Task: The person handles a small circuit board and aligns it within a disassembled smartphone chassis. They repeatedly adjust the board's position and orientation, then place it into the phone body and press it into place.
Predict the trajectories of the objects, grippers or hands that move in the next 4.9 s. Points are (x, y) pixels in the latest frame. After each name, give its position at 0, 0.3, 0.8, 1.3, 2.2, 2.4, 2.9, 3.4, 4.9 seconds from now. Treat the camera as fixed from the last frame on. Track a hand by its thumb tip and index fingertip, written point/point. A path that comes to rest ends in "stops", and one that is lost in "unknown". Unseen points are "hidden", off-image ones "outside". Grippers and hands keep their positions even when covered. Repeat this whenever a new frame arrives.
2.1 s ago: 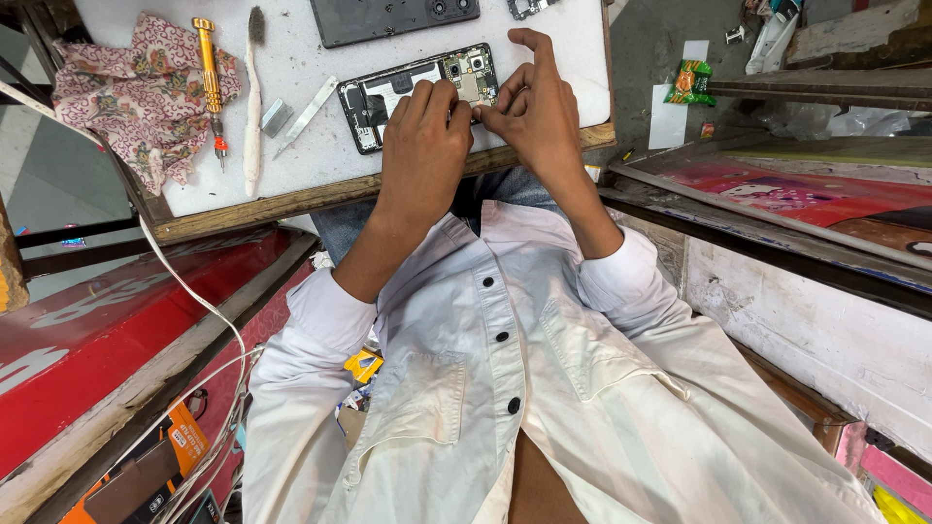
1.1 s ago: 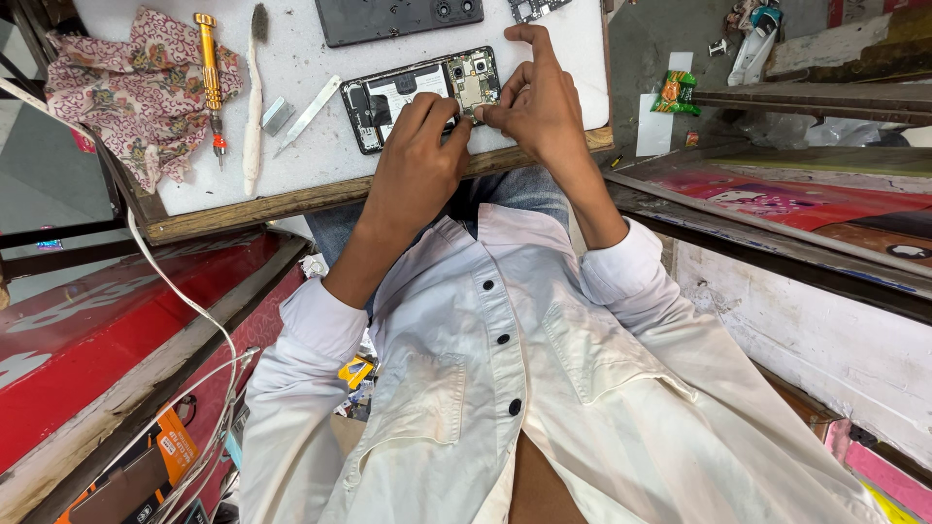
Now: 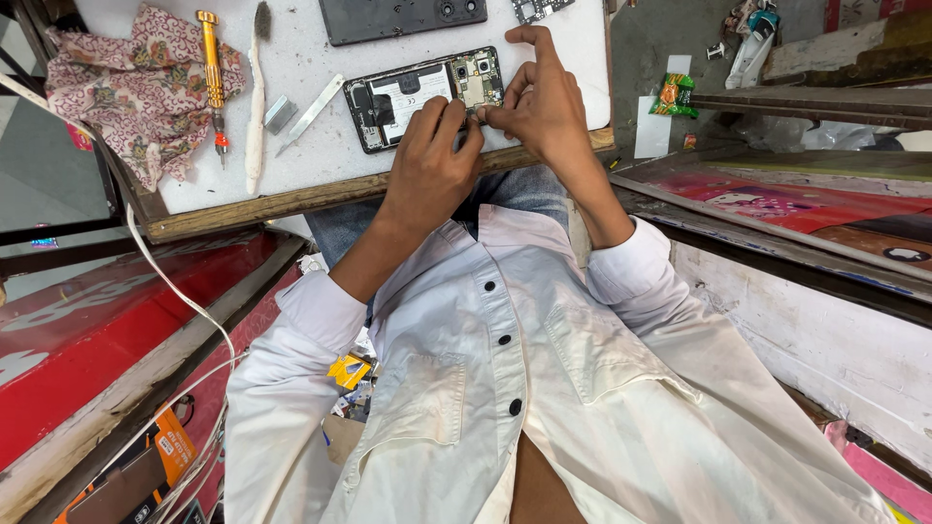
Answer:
left hand: (472, 150)/(474, 125) (475, 138)/(477, 128) (470, 157)/(470, 116) (472, 119)/(477, 103) (476, 109)/(471, 106) (469, 102)/(467, 100) (458, 109)/(464, 99) (470, 123)/(467, 110) (469, 132)/(464, 111)
right hand: (483, 112)/(513, 36) (488, 113)/(512, 37) (485, 109)/(514, 35) (487, 109)/(514, 34) (494, 128)/(495, 116) (487, 115)/(484, 103) (481, 112)/(481, 100) (480, 109)/(483, 102) (493, 106)/(503, 77)

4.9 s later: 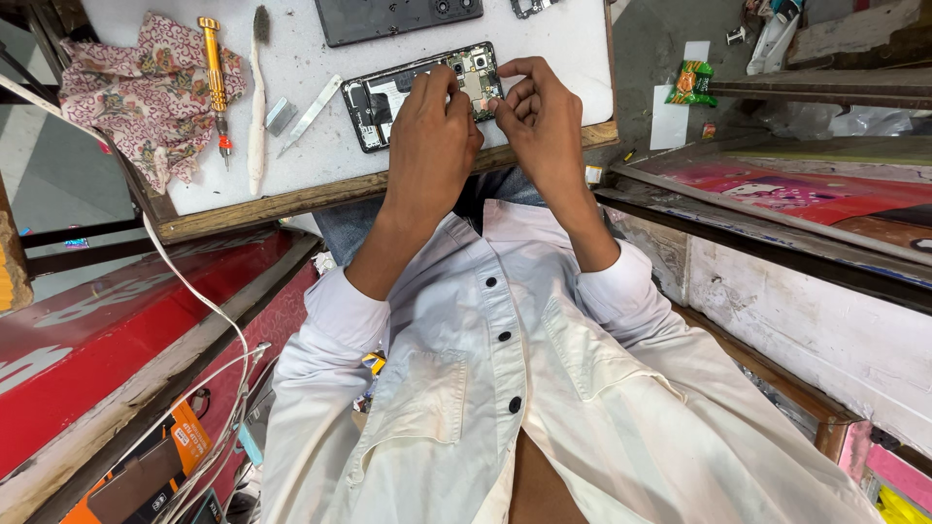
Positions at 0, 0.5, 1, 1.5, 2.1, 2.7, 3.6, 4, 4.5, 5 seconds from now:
left hand: (469, 130)/(464, 110) (468, 140)/(468, 115) (466, 136)/(467, 121) (465, 133)/(468, 120) (466, 134)/(469, 119) (467, 144)/(475, 120) (448, 125)/(451, 111) (452, 145)/(454, 123) (461, 158)/(460, 129) (455, 146)/(455, 121)
right hand: (493, 104)/(503, 74) (484, 111)/(510, 56) (484, 115)/(510, 52) (485, 115)/(511, 52) (490, 116)/(515, 59) (484, 110)/(514, 61) (483, 107)/(515, 61) (482, 109)/(513, 58) (481, 108)/(513, 57) (478, 126)/(478, 111)

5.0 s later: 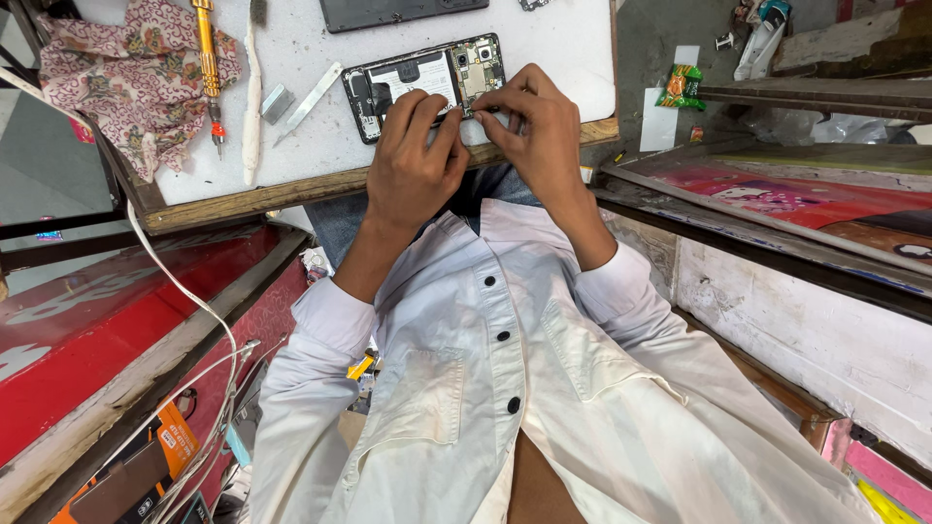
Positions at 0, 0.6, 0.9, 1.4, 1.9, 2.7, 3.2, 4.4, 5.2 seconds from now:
metal tweezers: (310, 100) (310, 100) (310, 100) (310, 100) (310, 100) (310, 100) (310, 100) (310, 100) (369, 162)
left hand: (455, 137)/(455, 111) (446, 133)/(446, 110) (447, 134)/(445, 111) (446, 137)/(446, 115) (461, 187)/(459, 167) (477, 359)/(474, 346) (475, 370)/(472, 357) (456, 219)/(458, 204) (360, 177)/(354, 173)
right hand: (478, 117)/(478, 102) (477, 110)/(467, 94) (475, 117)/(478, 99) (472, 117)/(474, 103) (483, 167)/(486, 159) (493, 349)/(496, 338) (495, 360)/(492, 343) (500, 207)/(498, 195) (524, 173)/(524, 165)

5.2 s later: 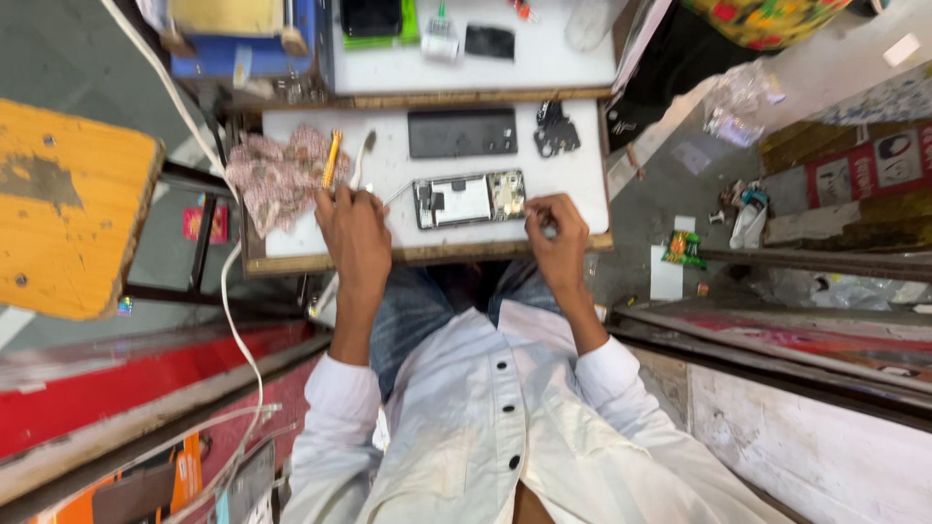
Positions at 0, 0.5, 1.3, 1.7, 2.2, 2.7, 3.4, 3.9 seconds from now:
metal tweezers: (393, 198) (426, 183) (495, 150) (488, 143) stops
left hand: (382, 211)/(376, 207) (483, 255)/(480, 238) (447, 144)/(452, 134) (456, 151)/(460, 137) (472, 171)/(478, 145) (467, 166)/(469, 141) (460, 155)/(460, 139) (463, 159)/(465, 138)
right hand: (529, 213)/(530, 206) (497, 269)/(489, 255) (521, 173)/(502, 147) (521, 171)/(501, 142) stops

